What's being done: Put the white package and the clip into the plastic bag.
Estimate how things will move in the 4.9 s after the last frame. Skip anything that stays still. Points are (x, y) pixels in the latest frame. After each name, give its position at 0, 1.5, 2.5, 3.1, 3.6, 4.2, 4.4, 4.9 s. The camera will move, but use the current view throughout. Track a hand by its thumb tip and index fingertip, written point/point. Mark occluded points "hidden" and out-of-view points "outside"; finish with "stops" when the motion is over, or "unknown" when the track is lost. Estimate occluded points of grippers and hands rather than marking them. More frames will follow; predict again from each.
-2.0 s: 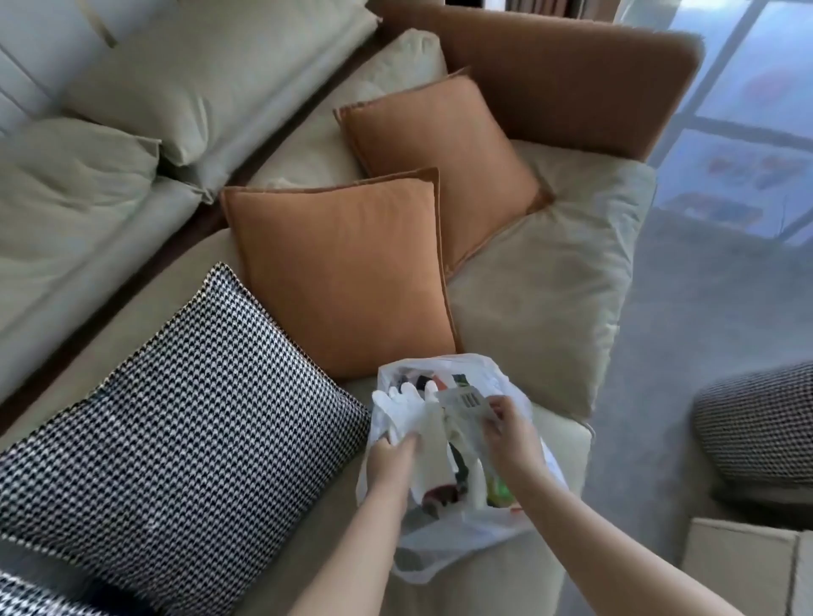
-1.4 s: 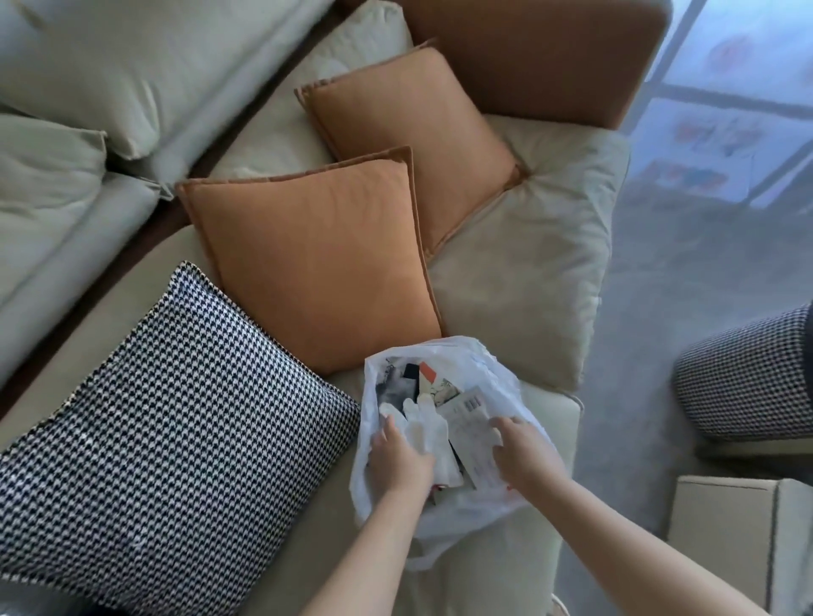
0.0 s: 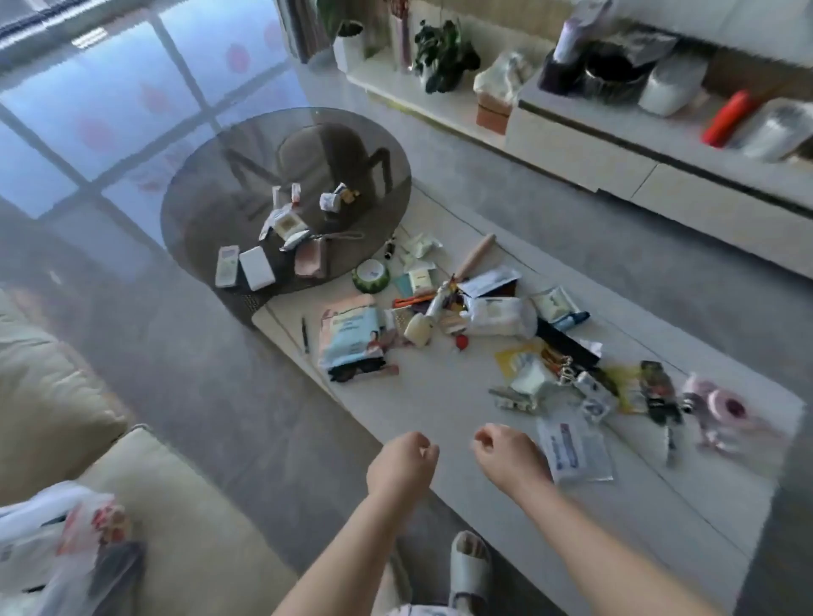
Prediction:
white and blue mask package: (575, 450) (577, 427) (569, 429) (556, 419) (373, 406) outside outside outside
beige clip: (512, 400) (525, 402) (539, 416) (490, 401) (296, 431) outside outside outside
left hand: (433, 441)/(430, 444) (518, 410)/(505, 397) (529, 426)/(532, 430) (492, 403)/(492, 411) (305, 441)/(309, 436) outside outside outside
right hand: (476, 436)/(475, 438) (556, 430)/(564, 422) (564, 437)/(578, 443) (557, 431)/(554, 425) (392, 410)/(390, 393) (61, 524)/(46, 523) (15, 563)/(13, 549) outside

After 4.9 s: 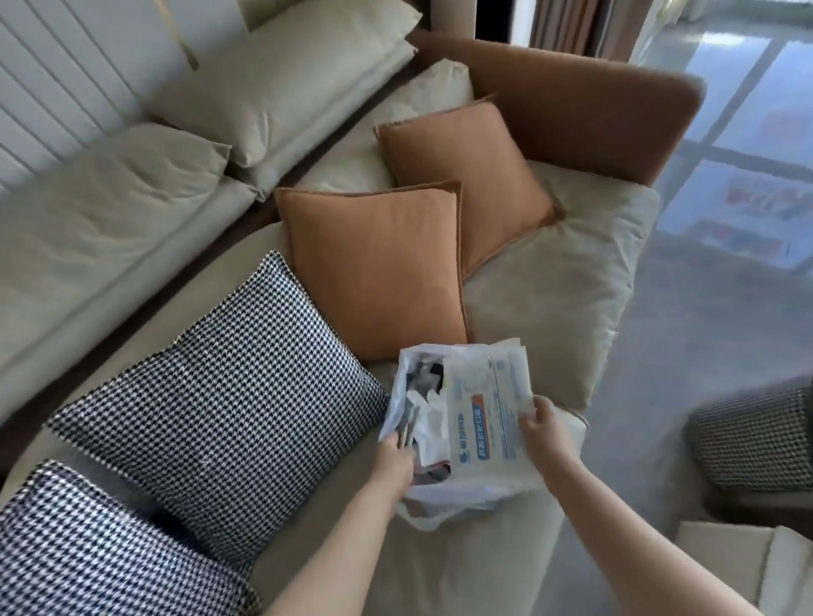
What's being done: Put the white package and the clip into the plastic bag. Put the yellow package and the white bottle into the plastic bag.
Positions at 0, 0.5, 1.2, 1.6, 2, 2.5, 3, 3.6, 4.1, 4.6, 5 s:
white plastic bag: (445, 445) (445, 445) (454, 422) (455, 424) (460, 428) (451, 403) (449, 421) (438, 397) stops
white and blue mask package: (489, 414) (470, 393) (421, 438) (417, 426) (417, 426) (417, 426) (417, 426) (417, 426) (417, 426) hidden hidden
beige clip: (408, 425) (431, 439) hidden hidden hidden hidden hidden hidden hidden hidden hidden
left hand: (408, 447)/(416, 434) (408, 444)/(396, 421) (368, 416)/(368, 425) (372, 411)/(376, 420) (396, 386)/(398, 385) (352, 357)/(358, 357) (354, 412)/(349, 408) (458, 465)/(456, 430) outside outside outside
right hand: (524, 413)/(521, 398) (507, 392)/(494, 382) (463, 450)/(460, 446) (456, 401)/(462, 396) (492, 380)/(499, 361) (523, 322)/(525, 318) (528, 379)/(544, 364) (559, 505)/(568, 487) outside outside outside

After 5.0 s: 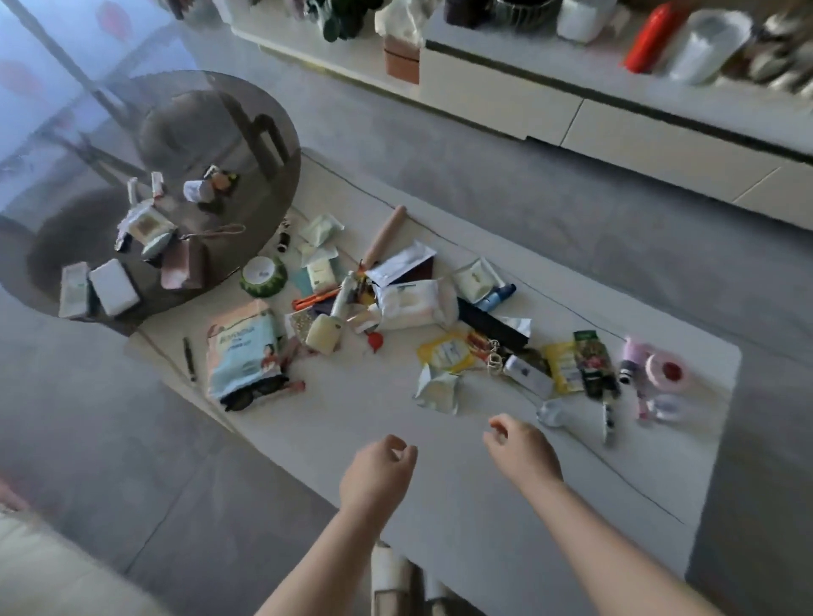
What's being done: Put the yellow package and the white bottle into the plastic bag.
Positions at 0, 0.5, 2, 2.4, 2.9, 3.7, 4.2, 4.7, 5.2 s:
yellow package with pale sachet: (443, 370) (443, 370) (445, 366) (429, 389) (305, 444) outside outside outside outside
white bottle with small clear cup: (530, 378) (530, 378) (517, 386) (491, 398) (369, 431) outside outside outside outside
left hand: (412, 439)/(407, 443) (443, 394)/(423, 372) (445, 366)/(428, 363) (425, 386)/(406, 368) (286, 454)/(276, 444) outside outside outside outside
right hand: (490, 428)/(490, 419) (531, 411)/(546, 388) (515, 396)/(533, 392) (480, 381)/(486, 379) (347, 415)/(355, 413) outside outside outside outside

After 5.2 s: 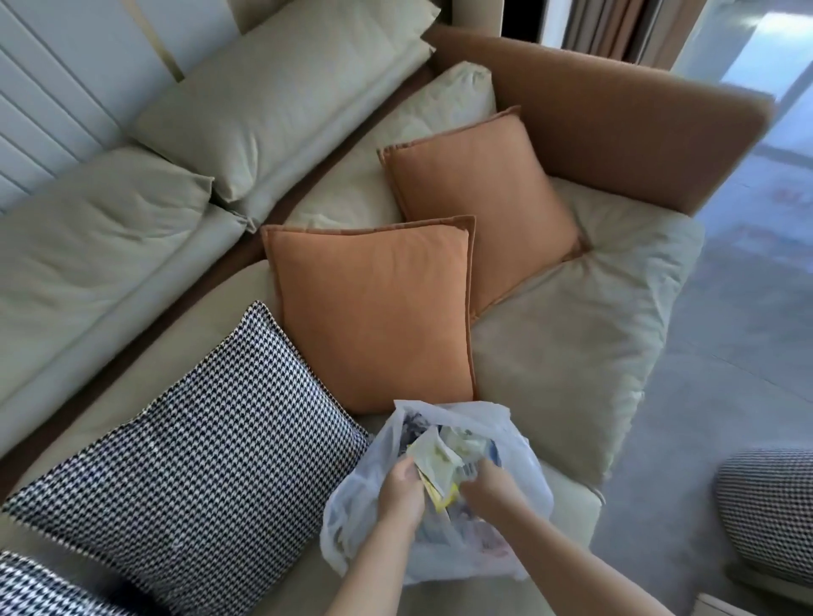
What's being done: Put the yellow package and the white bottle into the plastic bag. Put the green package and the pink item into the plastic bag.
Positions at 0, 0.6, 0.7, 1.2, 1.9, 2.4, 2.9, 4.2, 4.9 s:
left hand: (417, 473)/(425, 456) outside/(444, 599) outside outside unknown
right hand: (469, 483)/(468, 479) outside/(501, 595) outside outside unknown

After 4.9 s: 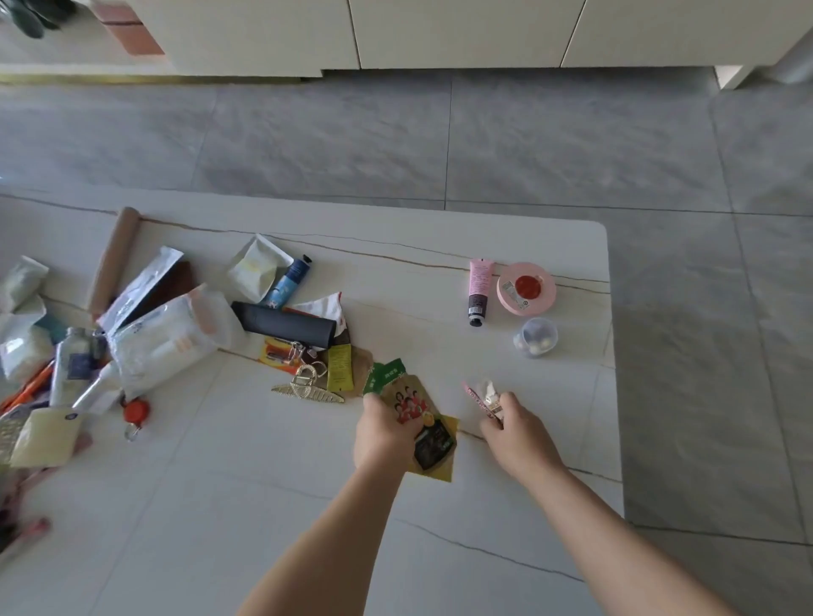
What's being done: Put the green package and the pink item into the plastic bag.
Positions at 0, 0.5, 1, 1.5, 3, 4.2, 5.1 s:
green package with yellow sachet: (414, 422) (275, 549) hidden hidden hidden outside outside
pink pen with white stick: (488, 403) (404, 506) hidden hidden hidden hidden hidden
left hand: (418, 416)/(388, 406) (251, 587)/(240, 533) unknown
right hand: (491, 418)/(497, 418) (397, 539)/(386, 516) unknown

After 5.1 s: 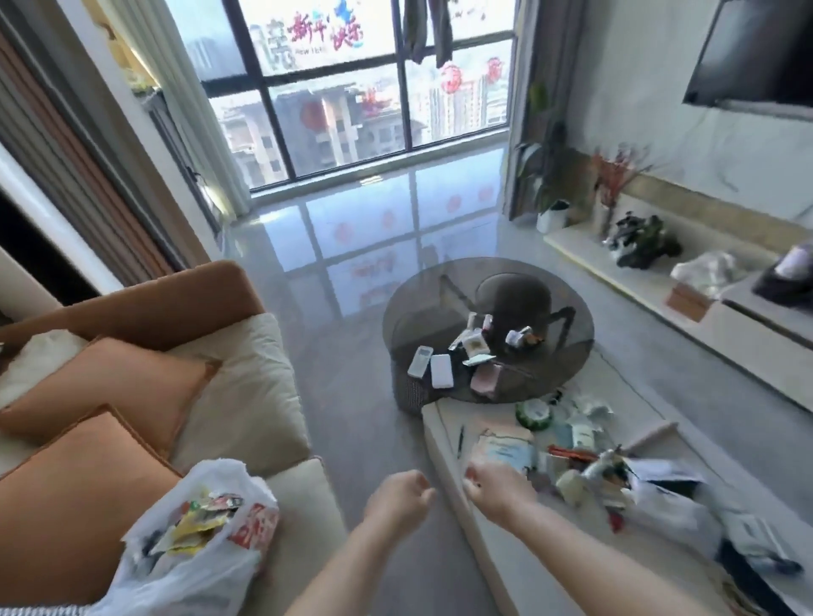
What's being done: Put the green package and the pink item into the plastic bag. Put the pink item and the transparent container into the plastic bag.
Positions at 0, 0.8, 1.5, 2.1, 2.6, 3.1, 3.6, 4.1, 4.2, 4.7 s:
left hand: (435, 487)/(431, 488) outside outside outside outside outside outside outside outside outside
right hand: (464, 473)/(466, 475) outside outside outside outside outside outside outside outside outside

